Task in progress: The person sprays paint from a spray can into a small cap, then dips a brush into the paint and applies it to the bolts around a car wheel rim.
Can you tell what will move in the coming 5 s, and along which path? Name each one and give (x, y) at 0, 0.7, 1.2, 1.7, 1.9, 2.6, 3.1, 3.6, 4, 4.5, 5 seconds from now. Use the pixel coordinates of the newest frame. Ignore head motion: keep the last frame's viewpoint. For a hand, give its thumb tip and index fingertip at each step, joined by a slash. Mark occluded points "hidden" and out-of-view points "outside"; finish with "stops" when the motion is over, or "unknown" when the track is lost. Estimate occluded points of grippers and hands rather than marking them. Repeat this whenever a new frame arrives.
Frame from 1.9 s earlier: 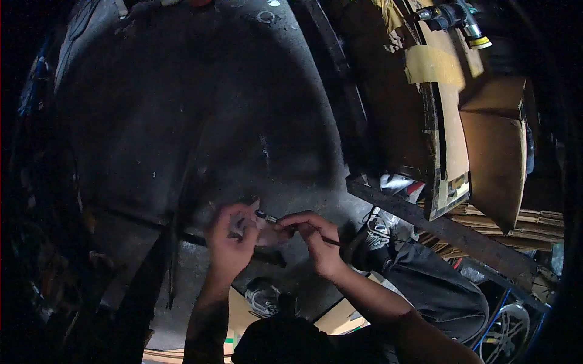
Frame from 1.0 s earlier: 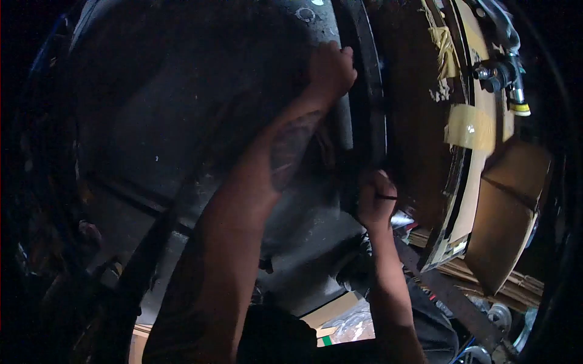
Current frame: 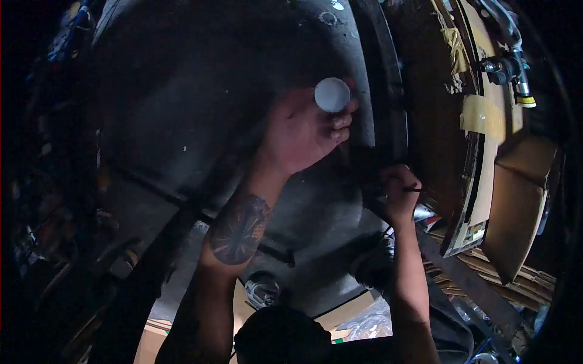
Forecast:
thin black paintbrush: (411, 189) hidden hidden hidden (361, 219) (350, 211) (348, 196) (341, 185) hidden hidden hidden
small white cap: (332, 95) (334, 148) (323, 185) (322, 197) (319, 209) (313, 205) (308, 197) (312, 189) (334, 170) (344, 161) hidden
left hand: (304, 88)/(349, 84) (315, 139)/(341, 136) (300, 177)/(329, 169) (298, 186)/(330, 173) (298, 197)/(326, 184) (294, 197)/(319, 187) (286, 187)/(312, 183) (299, 180)/(316, 174) (227, 67)/(223, 58) (188, 26)/(170, 22) (201, 18)/(181, 14)
right hand: (392, 179)/(385, 178) (383, 173)/(384, 149) (334, 216)/(327, 180) (360, 209)/(357, 193) (321, 207)/(329, 194) (319, 203)/(318, 193) (311, 196)/(314, 185) (317, 187)/(316, 177) (341, 168)/(342, 165) (348, 169)/(353, 159) (332, 114)/(335, 108)

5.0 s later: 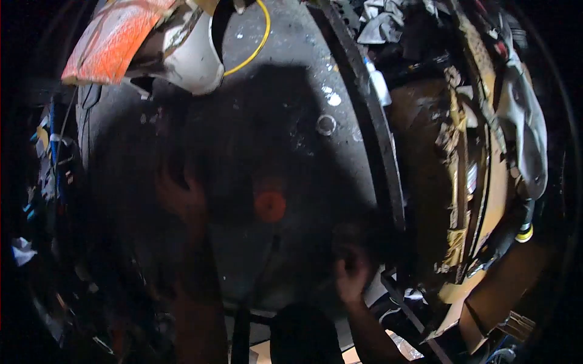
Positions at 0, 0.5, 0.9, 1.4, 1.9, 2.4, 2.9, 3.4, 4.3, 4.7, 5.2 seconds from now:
thin black paintbrush: hidden (347, 130) (309, 71) (292, 69) (277, 68) (325, 64) hidden hidden (307, 62) (307, 83) hidden
dark grey cloth: hidden hidden hidden hidden (256, 52) (267, 60) stops
pink cloth: hidden hidden hidden hidden (330, 51) (330, 51) (293, 41) (293, 48) stops
right hand: (339, 256)/(342, 247) (338, 123)/(332, 113) (317, 80)/(307, 50) (311, 47)/(319, 18) (281, 75)/(252, 59) (326, 81)/(330, 48) (303, 72)/(290, 47) (302, 90)/(280, 67) (315, 73)/(306, 55) (310, 80)/(297, 67) (353, 4)/(356, 5)

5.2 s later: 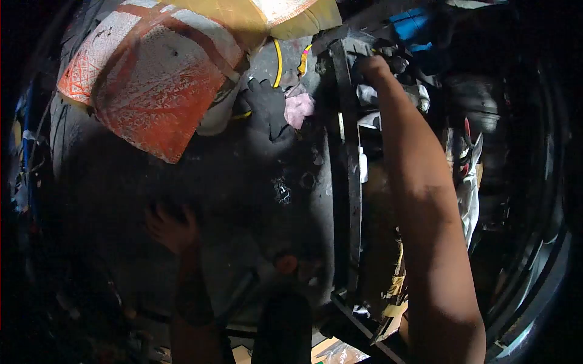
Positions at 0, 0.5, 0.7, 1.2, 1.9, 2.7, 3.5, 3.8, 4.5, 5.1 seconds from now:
thin black paintbrush: hidden hidden hidden hidden (307, 126) (320, 129) hidden hidden (401, 154) hidden
spray can with shiny silver top: hidden hidden (362, 74) (374, 78) (317, 129) (320, 148) (328, 155) (310, 196) (374, 160) hidden
right hand: (358, 69)/(359, 69) (351, 83)/(355, 76) (364, 76)/(367, 73) (345, 90)/(346, 91) (299, 133)/(308, 126) (322, 141)/(327, 132) (318, 161)/(339, 143) (302, 205)/(317, 188) (386, 154)/(395, 152) (384, 132)/(389, 136)

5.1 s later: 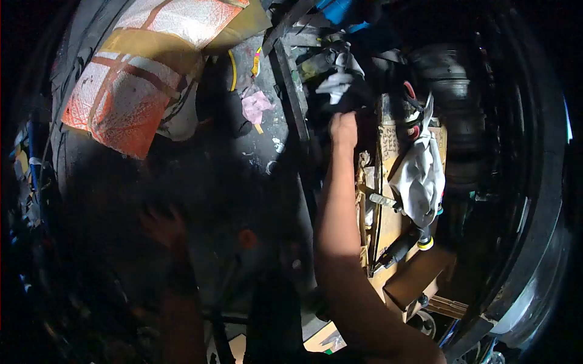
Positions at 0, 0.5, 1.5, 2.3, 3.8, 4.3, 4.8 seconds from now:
spray can with purple and yellow label: hidden (331, 113) (293, 223) (306, 216) stops
light grey rag: (341, 76) (341, 76) (341, 76) (343, 75) (299, 48) stops
right hand: (333, 112)/(342, 116) (322, 113)/(336, 103) (290, 236)/(292, 216) (334, 87)/(335, 97) (347, 86)/(349, 78) (337, 39)/(341, 49) (352, 77)/(364, 78)

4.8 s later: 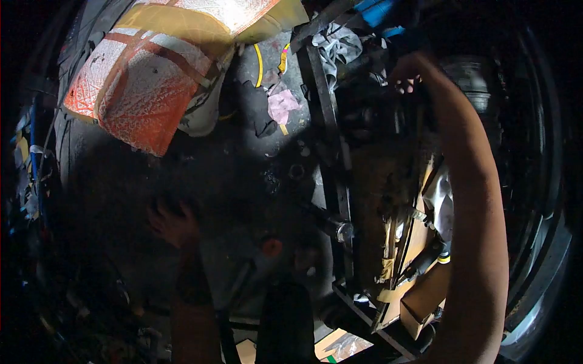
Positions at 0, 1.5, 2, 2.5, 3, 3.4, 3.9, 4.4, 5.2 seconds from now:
thin black paintbrush: hidden hidden hidden hidden hidden (346, 124) (326, 132) hidden hidden
spray can with purple and yellow label: (332, 226) (332, 226) (332, 226) (332, 226) (332, 226) (332, 226) (332, 226) (323, 215) (347, 143)
black spray can with silver dome: (363, 70) (402, 70) (397, 66) (283, 141) (279, 147) (280, 154) (270, 156) (258, 177) (258, 177)
long white rag: hidden hidden (372, 80) (336, 87) (340, 132) (346, 84) stops
right hand: (385, 83)/(395, 86) (417, 65)/(411, 41) (412, 74)/(408, 53) (322, 154)/(315, 123) (373, 85)/(372, 85) (297, 167)/(269, 143) (273, 177)/(250, 161) (334, 232)/(332, 222) (402, 167)/(395, 119)

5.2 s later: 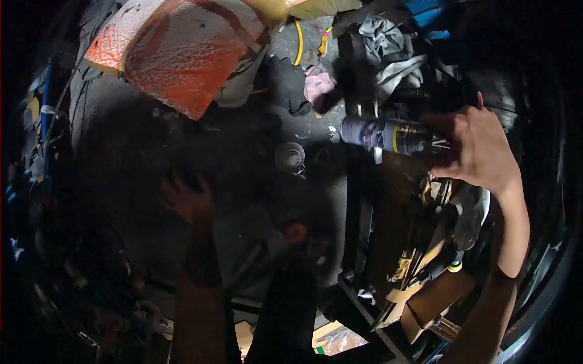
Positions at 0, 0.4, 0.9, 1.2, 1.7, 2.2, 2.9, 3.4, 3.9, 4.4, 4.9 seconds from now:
thin black paintbrush: hidden (414, 189) (385, 154) (361, 127) hidden hidden hidden hidden hidden hidden hidden
spray can with purple and yellow label: (394, 136) (350, 208) (341, 204) (338, 208) (338, 208) (338, 208) (341, 215) hidden hidden hidden hidden
black spray can with silver dome: (291, 157) (291, 157) (291, 157) (290, 157) (418, 101) (414, 116) hidden hidden hidden hidden hidden
dark can with round silver top: (249, 260) (249, 260) (249, 260) (249, 260) (249, 260) (249, 260) (249, 260) (249, 260) (249, 260) (273, 299) (293, 328)
right hand: (440, 170)/(441, 122) (365, 216)/(366, 211) (349, 201)/(353, 191) (304, 169)/(293, 148) (453, 112)/(447, 68) (437, 135)/(435, 133) (350, 219)/(351, 211) (351, 273)/(349, 268) (337, 290)/(336, 285) (319, 290)/(318, 283) (321, 306)/(321, 303)

